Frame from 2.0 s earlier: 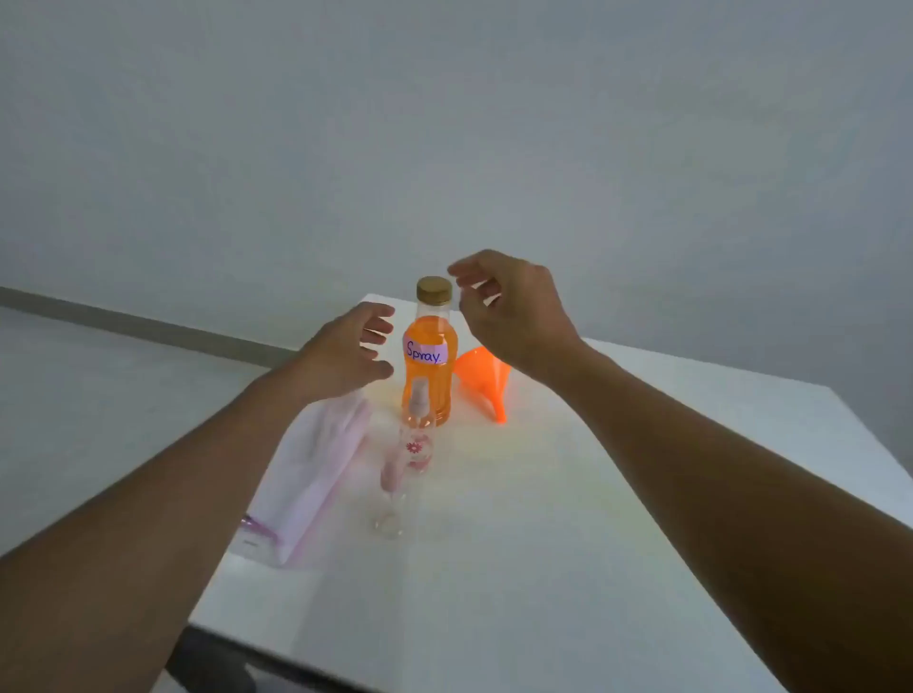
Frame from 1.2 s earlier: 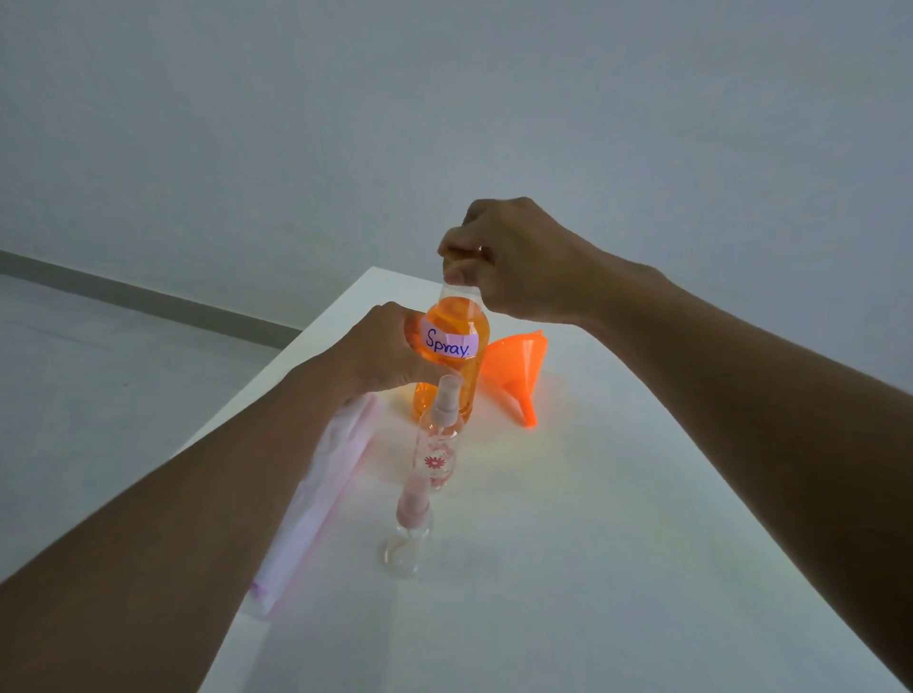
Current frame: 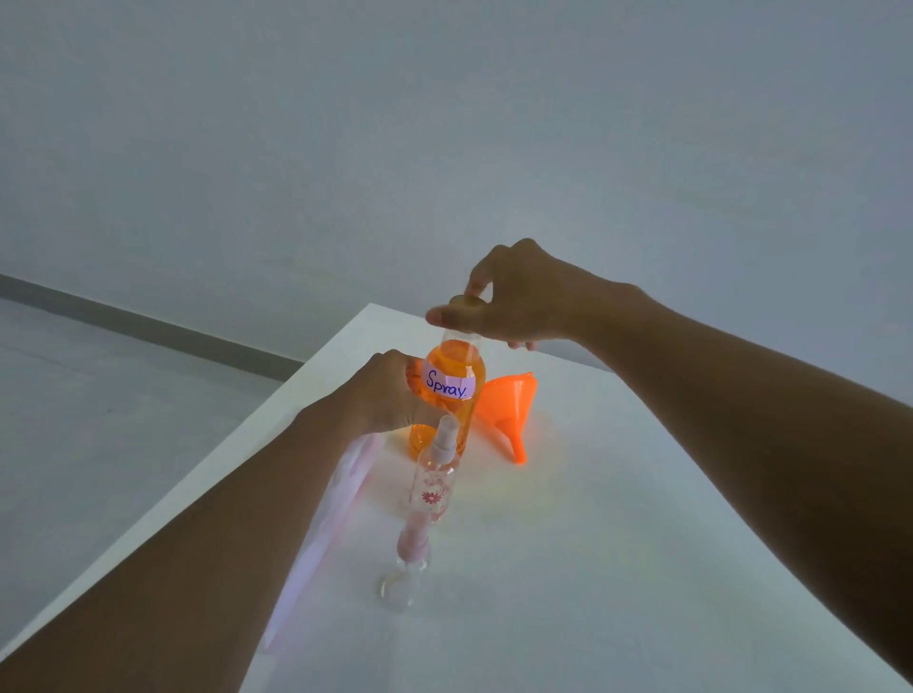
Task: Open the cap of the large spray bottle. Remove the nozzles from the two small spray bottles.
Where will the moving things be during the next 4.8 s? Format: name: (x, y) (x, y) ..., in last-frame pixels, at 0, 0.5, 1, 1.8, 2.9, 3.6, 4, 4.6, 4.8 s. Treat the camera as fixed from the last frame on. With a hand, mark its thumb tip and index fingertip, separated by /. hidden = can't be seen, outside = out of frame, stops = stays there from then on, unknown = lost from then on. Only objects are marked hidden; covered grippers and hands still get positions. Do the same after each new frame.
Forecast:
gold bottle cap: (464, 306) (531, 308) (493, 476) hidden (501, 479) stops
small clear bottle with red flowers: (431, 490) (431, 490) (431, 490) (446, 475) (749, 648) (730, 659) (731, 668) (792, 641) (859, 661)
pale spray nozzle with long tube: (445, 437) (445, 437) (445, 437) (473, 430) (881, 621) (851, 645) (882, 673) outside outside
left hand: (462, 419)/(449, 394) (460, 423)/(452, 403) (423, 430)/(425, 375) (385, 444)/(422, 431) outside/(786, 620) outside/(757, 622) outside/(765, 640) outside/(794, 628) outside/(863, 649)
right hand: (433, 316)/(470, 316) (520, 342)/(519, 311) (493, 490)/(498, 490) (459, 441)/(469, 438) (845, 631)/(821, 605) (829, 671)/(808, 604) (833, 660)/(827, 656) outside outside

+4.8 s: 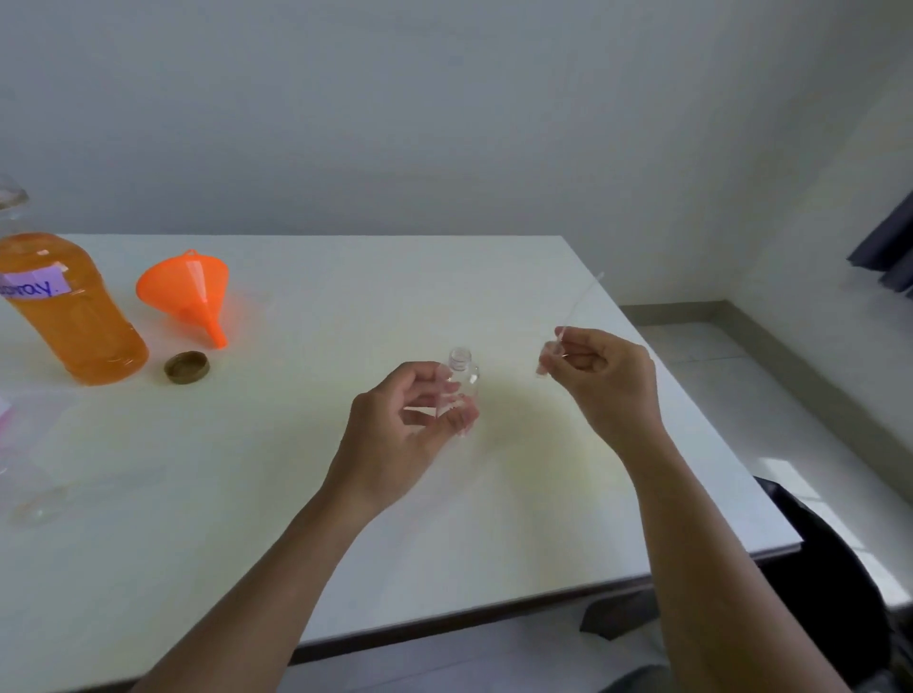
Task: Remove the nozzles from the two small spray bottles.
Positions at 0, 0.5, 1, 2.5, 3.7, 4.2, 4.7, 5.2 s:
small clear bottle with red flowers: (456, 389) (531, 375) stops
small plain clear bottle: (28, 494) (28, 494) (28, 494) (302, 444) (346, 444) (326, 466) (322, 464) (298, 409)
pink spray nozzle with tube: outside outside outside (361, 407) (395, 403) (382, 431) (402, 413) (416, 376)
left hand: (475, 409)/(452, 379) (548, 394)/(518, 360) (468, 465)/(445, 408) (353, 456)/(325, 406) (366, 445)/(359, 421) (349, 460)/(350, 440) (334, 457)/(335, 440) (325, 417)/(311, 383)
right hand: (549, 353)/(557, 334) (562, 355)/(561, 346) (577, 426)/(581, 416) (350, 403)/(360, 410) (369, 406)/(383, 408) (383, 448)/(374, 408) (407, 426)/(381, 411) (421, 378)/(421, 351)

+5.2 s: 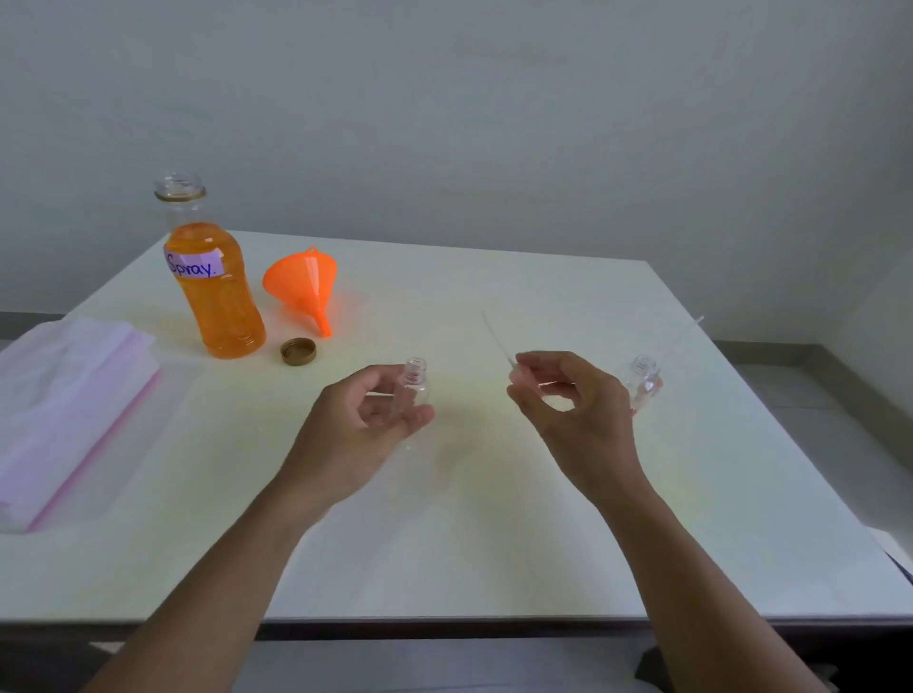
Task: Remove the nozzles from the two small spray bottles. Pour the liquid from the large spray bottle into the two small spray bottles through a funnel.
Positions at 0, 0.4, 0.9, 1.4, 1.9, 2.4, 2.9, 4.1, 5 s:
large glass bottle labeled Spray: (210, 274) (210, 274) (210, 274) (210, 274) (210, 274) (210, 274) (217, 277) (321, 361) (339, 363)
orange plastic funnel: (302, 284) (302, 284) (302, 284) (302, 284) (302, 284) (302, 284) (298, 268) (518, 303) (495, 311)
small plain clear bottle: (409, 397) (456, 428) (466, 417) stops
pink spray nozzle with tube: (524, 379) (507, 379) (511, 377) (506, 383) stops
left hand: (433, 408)/(419, 376) (487, 443)/(466, 395) (485, 453)/(457, 397) (474, 447)/(439, 371) (246, 350)/(191, 303) (249, 300)/(166, 269) (250, 309)/(190, 289) (352, 395)/(313, 349) (371, 406)/(329, 353)
right hand: (520, 383)/(523, 357) (509, 381)/(506, 377) (506, 376)/(523, 354) (523, 456)/(543, 410) (352, 483)/(339, 446) (273, 278)/(347, 248) (269, 270)/(333, 233) (485, 346)/(546, 253) (469, 364)/(522, 262)

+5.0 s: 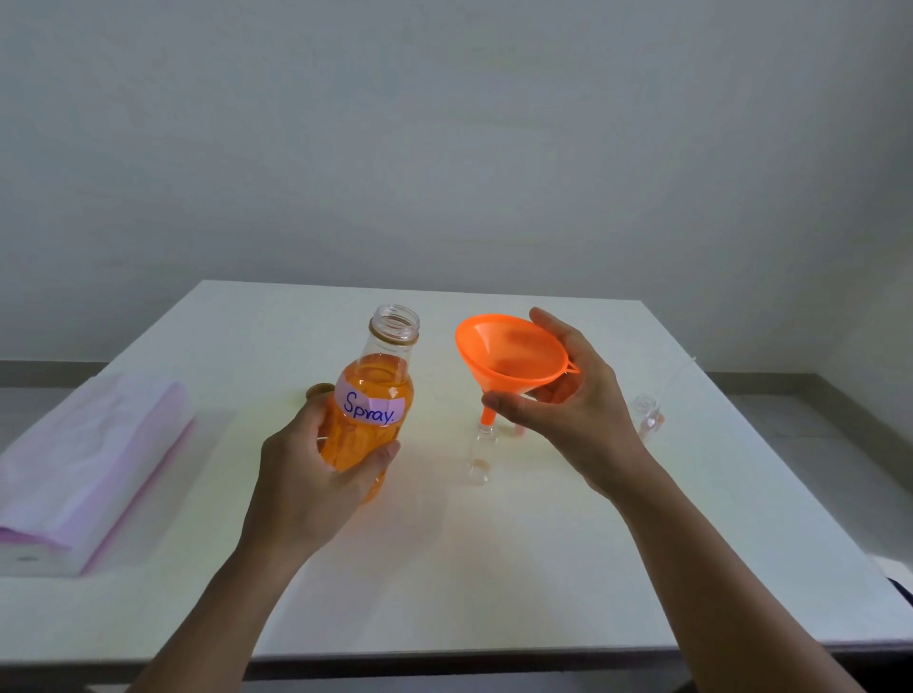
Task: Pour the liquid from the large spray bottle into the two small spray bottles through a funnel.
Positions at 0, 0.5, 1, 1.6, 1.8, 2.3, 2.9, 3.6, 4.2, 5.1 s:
large glass bottle labeled Spray: (369, 409) (361, 408) (379, 394) (377, 365) (379, 361) (382, 353) (385, 343) stops
orange plastic funnel: (508, 359) (500, 379) (493, 376) (510, 367) stops
left hand: (400, 447)/(358, 399) (389, 445)/(353, 395) (385, 439)/(356, 382) (368, 403)/(346, 342) (367, 400)/(347, 333) (369, 386)/(350, 318) (359, 376)/(355, 306) stops
right hand: (487, 407)/(530, 314) (486, 432)/(530, 321) (469, 424)/(509, 336) (491, 408)/(528, 328) (490, 406)/(531, 325) (501, 405)/(533, 326) (494, 407)/(529, 329) stops

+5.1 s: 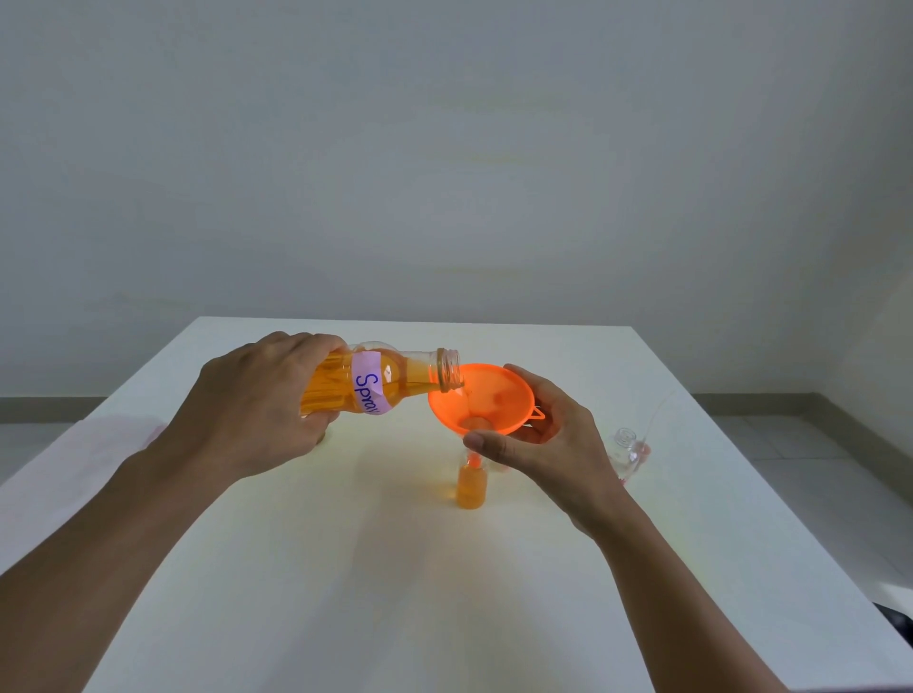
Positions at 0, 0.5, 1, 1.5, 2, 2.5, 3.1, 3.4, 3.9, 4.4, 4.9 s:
large glass bottle labeled Spray: (365, 381) (367, 380) (367, 378) (370, 396) (357, 408) (343, 443) (419, 408) (494, 393) (528, 375) (541, 344) (549, 341)
orange plastic funnel: (481, 404) (481, 404) (480, 402) (481, 400) (482, 400) (488, 393) (653, 340) (687, 366) (664, 382) stops
left hand: (334, 414)/(336, 344) (335, 412)/(337, 342) (337, 410)/(339, 341) (363, 438)/(346, 372) (365, 456)/(337, 401) (357, 493)/(326, 431) (436, 462)/(402, 399) (517, 447)/(472, 383) (533, 420)/(500, 349) (513, 371)/(518, 307) (517, 362)/(527, 301)
right hand: (471, 447)/(504, 366) (467, 442)/(504, 365) (469, 441)/(504, 363) (468, 438)/(505, 359) (471, 440)/(507, 357) (479, 432)/(512, 354) (655, 366)/(680, 317) (685, 391)/(712, 340) (657, 407)/(689, 346) (651, 413)/(685, 344) (644, 411)/(685, 344)

